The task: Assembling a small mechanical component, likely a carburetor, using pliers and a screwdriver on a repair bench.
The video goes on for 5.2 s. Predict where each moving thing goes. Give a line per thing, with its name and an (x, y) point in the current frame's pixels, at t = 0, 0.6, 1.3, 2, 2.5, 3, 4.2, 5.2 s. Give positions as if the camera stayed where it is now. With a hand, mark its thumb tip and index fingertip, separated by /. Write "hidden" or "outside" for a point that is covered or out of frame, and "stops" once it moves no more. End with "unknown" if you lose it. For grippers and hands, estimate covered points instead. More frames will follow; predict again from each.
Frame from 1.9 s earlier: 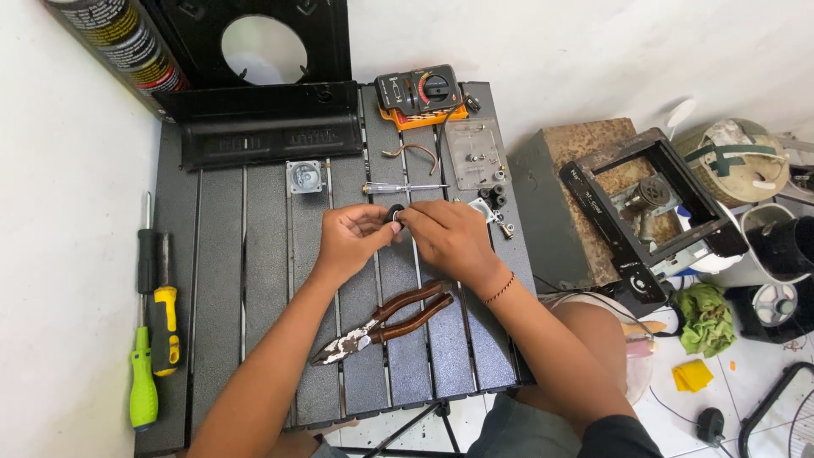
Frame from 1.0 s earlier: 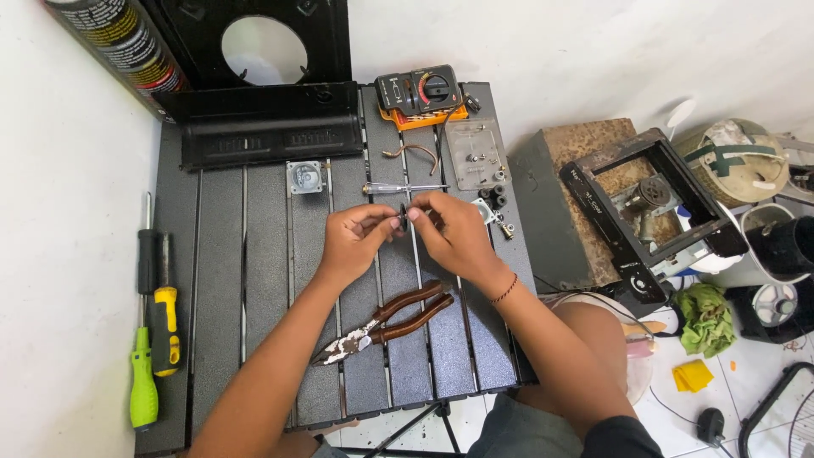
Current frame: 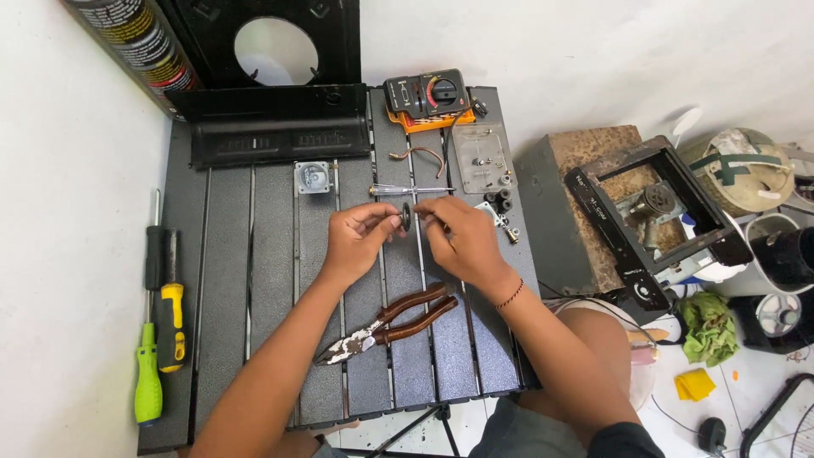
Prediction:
left hand: (398, 218)/(399, 212) (404, 224)/(407, 217) (404, 224)/(405, 219) (402, 224)/(403, 220) (402, 225)/(404, 223) (403, 224)/(412, 225) (401, 227)/(400, 223) (395, 227)/(399, 222)
right hand: (431, 215)/(416, 210) (417, 224)/(415, 225) (415, 224)/(415, 225) (414, 224)/(409, 216) (415, 224)/(412, 217) (415, 230)/(408, 230) (409, 226)/(407, 222) (409, 225)/(406, 226)

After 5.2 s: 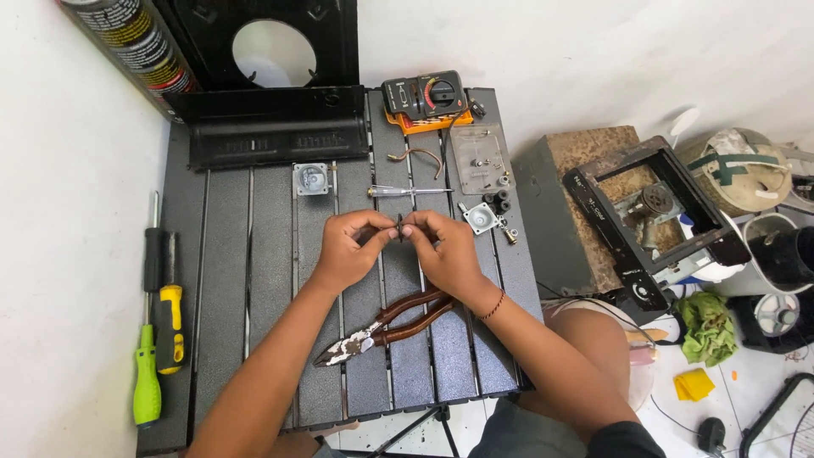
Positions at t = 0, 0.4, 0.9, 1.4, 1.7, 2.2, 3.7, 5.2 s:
round black rubber diaphragm: (399, 228) (400, 223) (399, 227) (413, 216) (409, 216) (409, 217) (399, 236) (395, 225)
square metal valve body: (312, 179) (312, 179) (312, 179) (312, 179) (312, 181) (374, 225) (398, 238) (395, 226)
left hand: (394, 228)/(398, 223) (395, 226)/(396, 217) (397, 229)/(398, 223) (335, 189)/(292, 155) (327, 192)/(303, 162) (391, 232)/(387, 202) (414, 253)/(408, 223) (414, 246)/(406, 213)
right hand: (408, 226)/(405, 227) (405, 222)/(403, 219) (405, 227)/(403, 223) (418, 219)/(416, 214) (413, 217)/(411, 215) (418, 218)/(416, 214) (516, 193)/(513, 186) (490, 175)/(482, 172)

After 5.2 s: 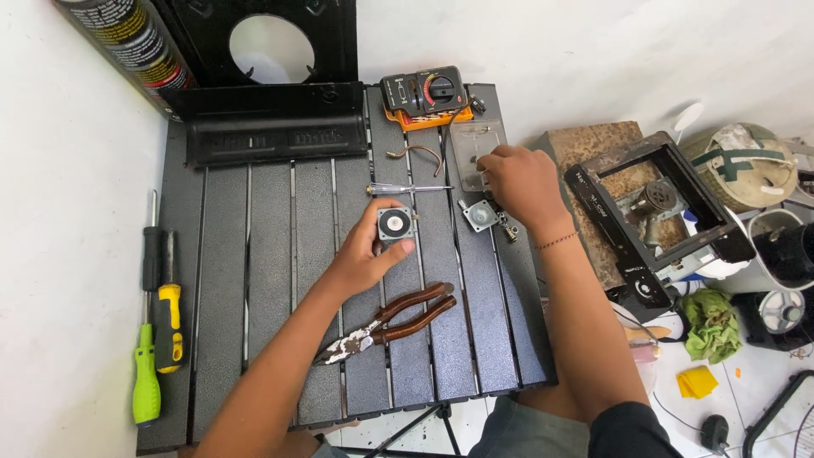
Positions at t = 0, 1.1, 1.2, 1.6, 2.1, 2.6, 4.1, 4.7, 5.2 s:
round black rubber diaphragm: (394, 224) (403, 233) stops
square metal valve body: (394, 225) (403, 235) stops
square silver valve cover: (480, 216) (480, 216) (480, 216) (480, 216) (481, 217) (480, 218) (445, 222) (440, 222) (428, 218)
left hand: (414, 245)/(406, 212) (423, 250)/(417, 219) (423, 251)/(415, 219) (421, 253)/(414, 220) (423, 251)/(416, 219) (423, 254)/(414, 221) (423, 256)/(414, 224) (424, 261)/(416, 225) (426, 258)/(419, 220)
right hand: (491, 173)/(483, 170) (413, 232)/(400, 215) (414, 232)/(401, 215) (449, 208)/(433, 191) (485, 238)/(476, 210) (489, 238)/(479, 215) (450, 240)/(441, 203) (446, 237)/(437, 210) (429, 235)/(421, 203)

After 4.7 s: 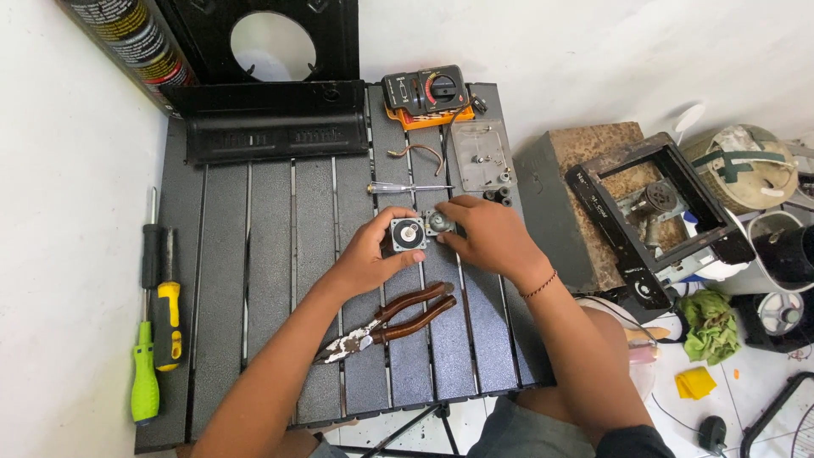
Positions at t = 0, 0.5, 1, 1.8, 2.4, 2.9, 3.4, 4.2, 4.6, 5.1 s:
square silver valve cover: (440, 221) (429, 217) (410, 230) (407, 242) (411, 238) (406, 228) stops
left hand: (424, 261)/(416, 225) (426, 258)/(420, 219) (427, 256)/(420, 219) (419, 269)/(412, 210) (418, 262)/(403, 189) (405, 244)/(408, 217) (407, 246)/(412, 219) (407, 247)/(406, 223) (405, 243)/(407, 221) (407, 239)/(410, 218)
right hand: (446, 237)/(438, 209) (429, 235)/(422, 202) (416, 246)/(405, 218) (411, 261)/(397, 234) (415, 260)/(400, 236) (412, 247)/(395, 227) (412, 248)/(396, 230) (408, 245)/(395, 232) (410, 248)/(395, 231) (409, 248)/(398, 215)

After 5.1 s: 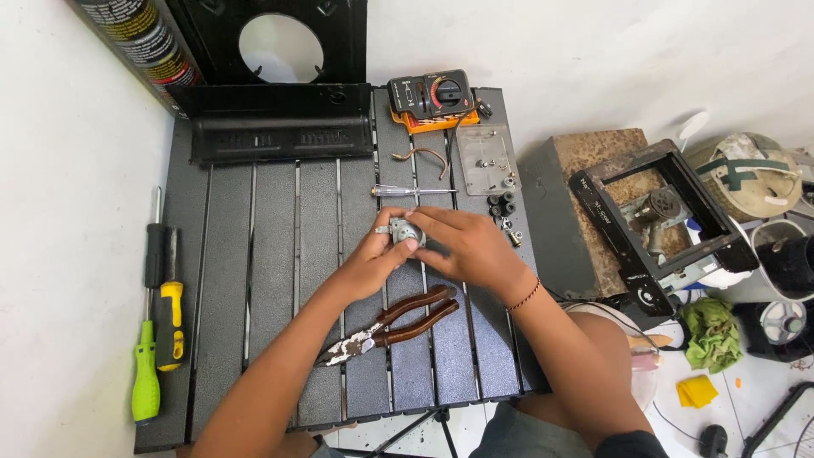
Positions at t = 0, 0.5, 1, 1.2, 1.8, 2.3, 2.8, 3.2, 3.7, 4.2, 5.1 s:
small metal screw: hidden hidden hidden hidden hidden hidden (503, 168) (492, 164) (423, 217) stops
right hand: (413, 251)/(402, 218) (412, 254)/(400, 219) (410, 253)/(399, 220) (406, 253)/(400, 216) (403, 252)/(400, 215) (514, 169)/(511, 161) (510, 166)/(509, 160) (496, 165)/(496, 159) (428, 219)/(427, 214) stops

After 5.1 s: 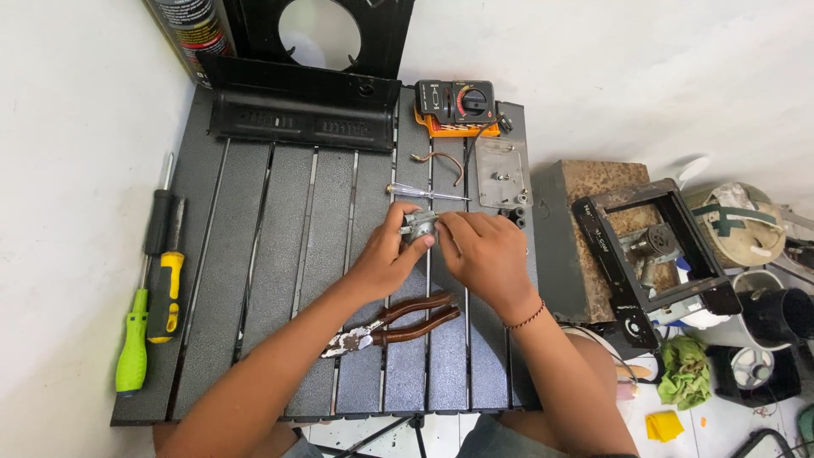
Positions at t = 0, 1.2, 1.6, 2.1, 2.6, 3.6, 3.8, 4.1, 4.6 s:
square metal valve body: (417, 230) (413, 223) (414, 223) (415, 224) (413, 223) (390, 197) (389, 203) stops
square silver valve cover: (421, 226) (418, 220) (418, 219) (419, 221) (417, 219) (393, 192) (392, 200) stops
yellow and black screwdriver: (170, 274) (170, 274) (170, 274) (170, 274) (170, 274) (170, 274) (170, 274) (162, 278) (288, 257)
left hand: (430, 237)/(422, 218) (427, 236)/(412, 205) (427, 237)/(413, 204) (428, 241)/(414, 205) (427, 238)/(411, 206) (405, 203)/(387, 187) (403, 211)/(389, 194) (402, 213)/(387, 195) (401, 210)/(385, 188)
right hand: (442, 226)/(443, 221) (440, 220)/(442, 214) (438, 219)/(439, 220) (439, 220)/(438, 223) (438, 220)/(433, 223) (244, 295)/(256, 283) (150, 282)/(207, 304) (135, 293)/(184, 306) (295, 270)/(298, 273)

